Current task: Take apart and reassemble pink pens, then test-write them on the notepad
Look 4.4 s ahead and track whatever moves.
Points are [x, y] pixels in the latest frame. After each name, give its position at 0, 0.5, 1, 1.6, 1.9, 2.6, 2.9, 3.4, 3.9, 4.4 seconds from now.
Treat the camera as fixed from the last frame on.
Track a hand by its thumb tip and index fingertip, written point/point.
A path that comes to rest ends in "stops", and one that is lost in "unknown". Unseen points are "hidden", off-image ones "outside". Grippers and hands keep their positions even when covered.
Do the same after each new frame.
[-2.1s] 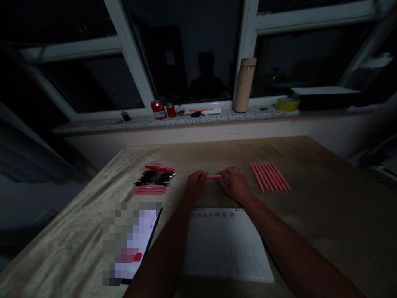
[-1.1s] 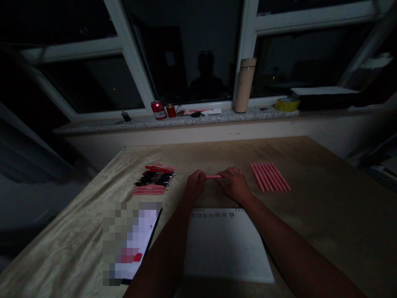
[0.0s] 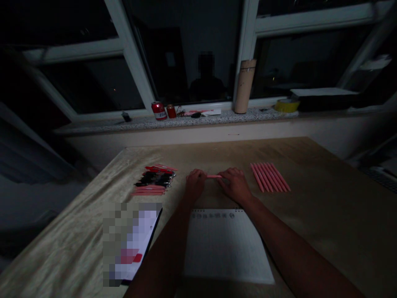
pink pen rear barrel: [219, 176] [220, 176] [221, 176] [225, 176] [227, 175] [227, 176] [226, 178] stops
pink pen front barrel: [210, 176] [210, 176] [208, 176] [205, 175] [199, 174] [203, 176] [204, 176] [206, 177] [203, 177] [207, 174]
left hand: [205, 173]/[206, 179] [205, 172]/[205, 181] [202, 171]/[201, 180] [199, 171]/[199, 180] [192, 170]/[192, 178] [200, 178]/[199, 177] [205, 178]/[205, 175] [203, 179]/[203, 178] [198, 180]/[199, 179] [208, 183]/[208, 181]
right hand: [218, 179]/[217, 176] [218, 179]/[218, 177] [220, 179]/[220, 177] [222, 178]/[223, 179] [224, 177]/[225, 178] [224, 178]/[226, 179] [223, 180]/[225, 181] [223, 180]/[225, 182] stops

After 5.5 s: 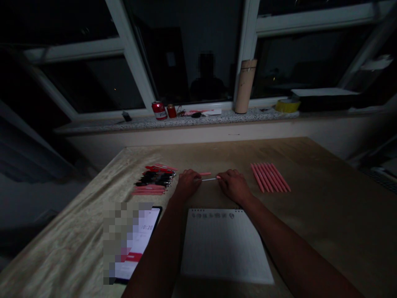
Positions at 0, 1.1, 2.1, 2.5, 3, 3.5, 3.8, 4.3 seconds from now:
left hand: [200, 181]/[200, 179] [199, 179]/[198, 177] [209, 182]/[209, 183] [209, 182]/[209, 182] [207, 181]/[207, 180] [201, 176]/[201, 176] [197, 172]/[198, 175] [196, 171]/[197, 176]
right hand: [221, 180]/[218, 177] [221, 182]/[219, 180] [224, 182]/[222, 180] [222, 180]/[221, 180] [228, 179]/[226, 178] [227, 175]/[226, 177] [226, 175]/[226, 177] [236, 169]/[233, 170]

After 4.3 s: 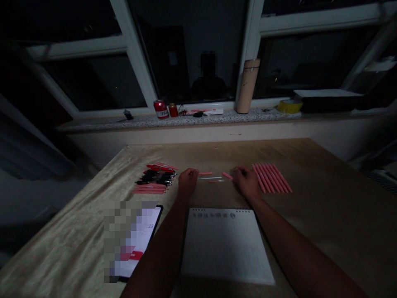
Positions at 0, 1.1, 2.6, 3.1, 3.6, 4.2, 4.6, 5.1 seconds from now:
left hand: [197, 171]/[198, 175] [195, 169]/[197, 173] [210, 181]/[210, 183] [211, 181]/[211, 182] [212, 180]/[213, 181] stops
right hand: [237, 169]/[234, 170] [243, 166]/[240, 169] [223, 180]/[221, 181] [223, 180]/[221, 180] [221, 181]/[220, 180] stops

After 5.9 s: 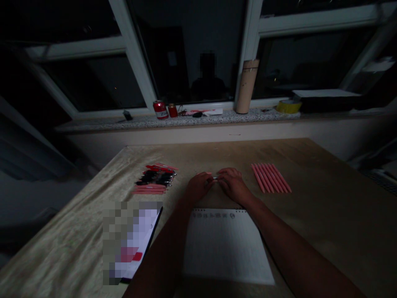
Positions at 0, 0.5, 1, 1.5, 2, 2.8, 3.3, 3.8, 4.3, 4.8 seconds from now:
right hand: [220, 181]/[217, 181] [220, 181]/[217, 180] [220, 181]/[217, 180] [220, 181]/[217, 180] [219, 181]/[217, 181] [220, 181]/[217, 180] [219, 182]/[217, 180] [220, 181]/[217, 179] [228, 175]/[226, 175] [225, 180]/[218, 175]

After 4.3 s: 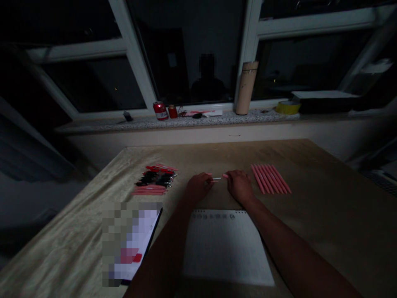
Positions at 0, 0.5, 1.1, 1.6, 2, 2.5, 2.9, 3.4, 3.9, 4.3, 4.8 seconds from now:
pink pen rear barrel: [226, 175] [220, 177] [218, 178] [218, 180] [218, 180] [218, 180] [218, 180] [218, 179] [220, 177] [225, 173] [222, 178]
right hand: [228, 176]/[226, 176] [225, 181]/[218, 176] [224, 182]/[216, 177] [223, 183]/[215, 179] [222, 183]/[216, 179] [223, 183]/[215, 179] [223, 183]/[215, 179] [222, 182]/[215, 179] [223, 180]/[217, 176] [225, 177]/[220, 171] [226, 182]/[220, 179]

